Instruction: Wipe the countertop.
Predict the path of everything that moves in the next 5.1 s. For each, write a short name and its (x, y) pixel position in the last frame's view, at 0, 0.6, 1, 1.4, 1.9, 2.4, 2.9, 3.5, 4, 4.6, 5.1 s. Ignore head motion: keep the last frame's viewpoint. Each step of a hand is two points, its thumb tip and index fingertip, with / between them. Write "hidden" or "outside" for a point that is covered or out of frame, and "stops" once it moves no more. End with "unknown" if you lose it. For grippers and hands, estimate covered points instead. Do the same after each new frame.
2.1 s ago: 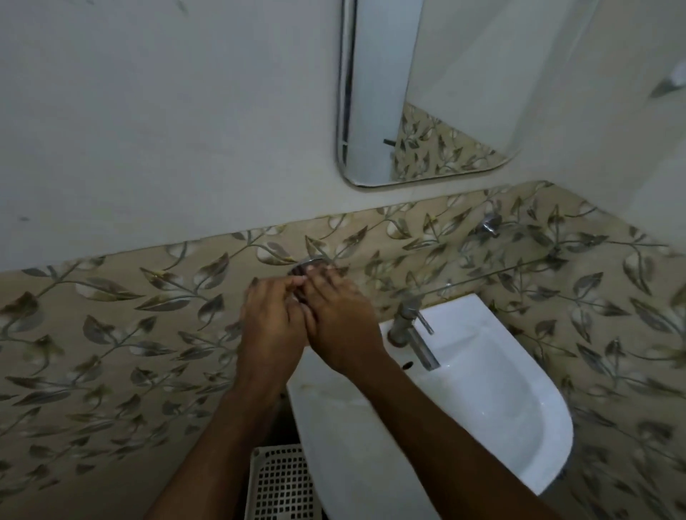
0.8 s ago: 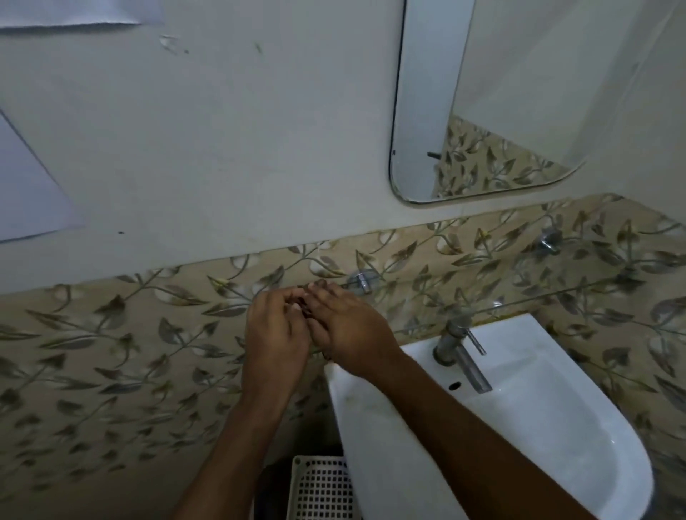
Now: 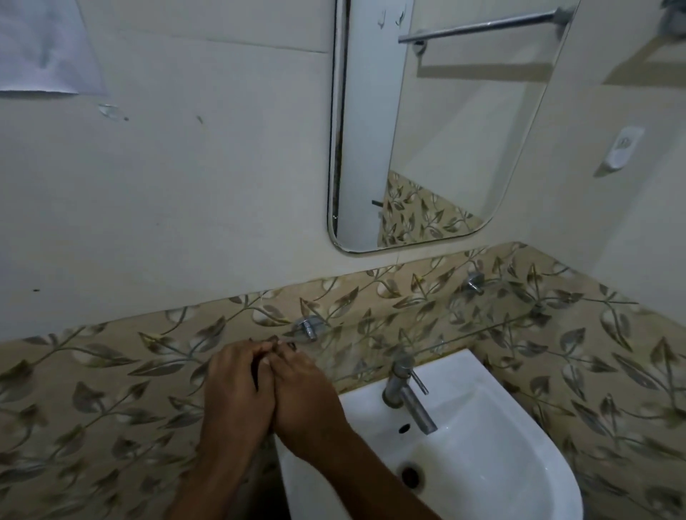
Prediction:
dark checked cloth: (268, 359) (316, 335) (386, 313) (372, 317) (400, 318) (438, 309) (477, 296) (493, 288) (460, 295) (369, 326) (301, 367)
left hand: (263, 358)/(268, 348) (306, 347)/(311, 335) (327, 345)/(331, 336) (369, 335)/(371, 329) (398, 326)/(399, 320) (432, 322)/(433, 309) (467, 321)/(464, 307) (448, 345)/(438, 314) (401, 330)/(393, 315) (334, 337)/(334, 330) (263, 364)/(265, 352)
right hand: (261, 385)/(259, 355) (322, 353)/(322, 326) (386, 326)/(392, 305) (381, 336)/(380, 313) (412, 334)/(407, 311) (449, 324)/(444, 306) (484, 312)/(486, 296) (489, 299)/(501, 286) (459, 306)/(466, 291) (367, 343)/(370, 319) (305, 391)/(306, 350)

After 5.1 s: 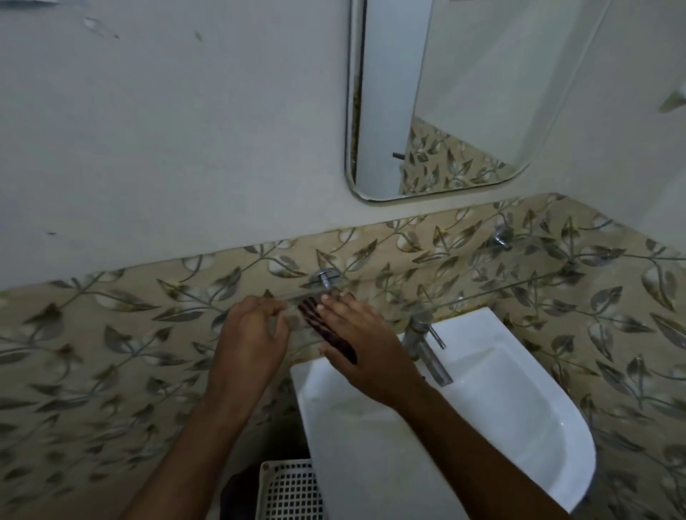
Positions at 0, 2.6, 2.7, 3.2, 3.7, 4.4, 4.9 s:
dark checked cloth: (319, 317) (403, 198) (397, 190) (437, 190) (357, 240) (269, 321) (279, 378)
left hand: (281, 314)/(284, 302) (342, 178)/(340, 167) (345, 176)/(342, 168) (339, 171)/(338, 170) (299, 226)/(297, 212) (243, 301)/(251, 318) (267, 303)/(272, 291)
right hand: (323, 340)/(324, 302) (363, 211)/(410, 193) (363, 200)/(411, 189) (405, 198)/(452, 189) (338, 271)/(356, 235) (260, 347)/(272, 293) (298, 366)/(266, 343)

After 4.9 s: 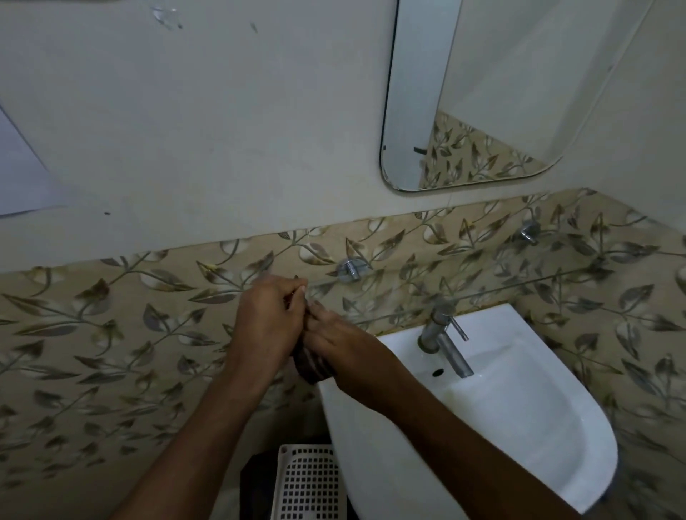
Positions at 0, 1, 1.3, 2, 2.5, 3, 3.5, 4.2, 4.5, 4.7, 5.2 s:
dark checked cloth: (309, 359) (341, 346) (335, 338) (315, 340) (396, 306) (436, 300) (491, 280) (523, 273) (554, 268) (542, 264) (466, 277)
left hand: (298, 287)/(303, 276) (309, 291)/(314, 283) (314, 289)/(319, 281) (315, 284)/(318, 277) (373, 291)/(378, 289) (429, 284)/(431, 279) (461, 286)/(472, 275) (515, 277)/(520, 269) (529, 266)/(529, 265) (531, 266)/(529, 267) (457, 272)/(465, 265)
right hand: (328, 348)/(296, 326) (360, 344)/(346, 340) (360, 315)/(327, 308) (327, 304)/(289, 305) (412, 298)/(386, 285) (446, 295)/(421, 281) (515, 281)/(492, 264) (550, 273)/(523, 262) (578, 270)/(553, 260) (565, 270)/(544, 255) (485, 270)/(455, 262)

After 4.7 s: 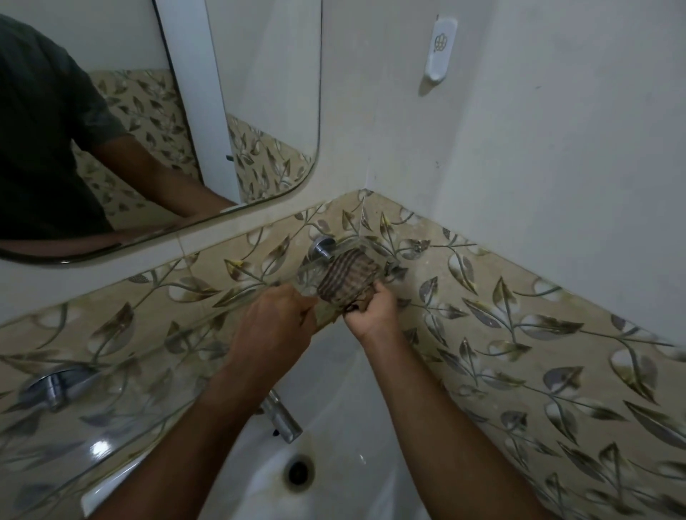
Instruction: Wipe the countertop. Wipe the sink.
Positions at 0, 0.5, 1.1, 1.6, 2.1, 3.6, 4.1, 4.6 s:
dark checked cloth: (347, 277) (258, 326) (140, 419) outside outside outside outside outside
left hand: (313, 300)/(317, 297) (218, 341)/(231, 325) (31, 434)/(57, 405) outside outside outside outside outside
right hand: (368, 278)/(348, 267) (279, 310)/(240, 311) (182, 382)/(132, 393) (86, 480)/outside outside outside/(117, 519) outside outside

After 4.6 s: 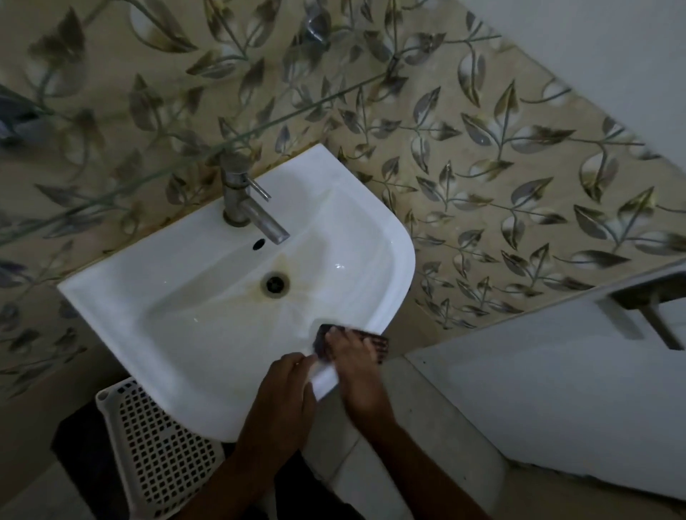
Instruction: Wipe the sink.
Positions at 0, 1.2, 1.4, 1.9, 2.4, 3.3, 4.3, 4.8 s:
dark checked cloth: (349, 343) (385, 213) (356, 186) (313, 174) (281, 202) (278, 228) (189, 321) (206, 317)
left hand: (309, 386)/(310, 366) (328, 294)/(327, 268) (314, 289)/(312, 265) (304, 292)/(302, 269) (249, 294)/(238, 266) (233, 324)/(236, 301) (157, 341)/(173, 328) (205, 326)/(214, 311)
right hand: (334, 363)/(327, 339) (395, 232)/(390, 207) (368, 206)/(359, 184) (314, 187)/(302, 169) (253, 230)/(254, 199) (269, 250)/(272, 230) (182, 345)/(176, 323) (212, 352)/(208, 336)

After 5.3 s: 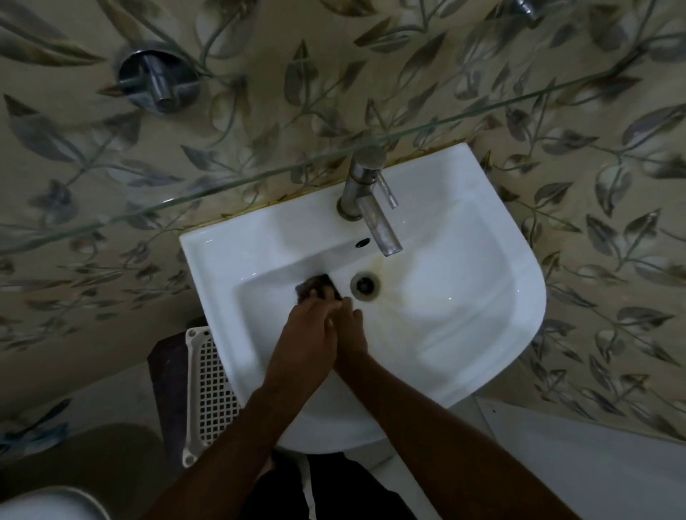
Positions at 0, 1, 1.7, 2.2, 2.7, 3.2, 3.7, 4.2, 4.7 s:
dark checked cloth: (318, 289) (346, 375) (416, 320) (369, 280) (372, 384) (327, 387) (341, 328) (410, 351) (494, 308)
left hand: (328, 317)/(336, 304) (338, 328)/(350, 312) (368, 321)/(378, 306) (355, 332)/(365, 317) (344, 327)/(359, 311) (328, 320)/(336, 307) (332, 328)/(339, 311) (397, 362)/(402, 359) (437, 359)/(446, 346)
right hand: (320, 322)/(323, 295) (341, 379)/(337, 369) (426, 330)/(413, 313) (365, 300)/(373, 269) (392, 388)/(371, 381) (320, 395)/(313, 374) (337, 358)/(335, 322) (407, 367)/(401, 356) (498, 329)/(507, 307)

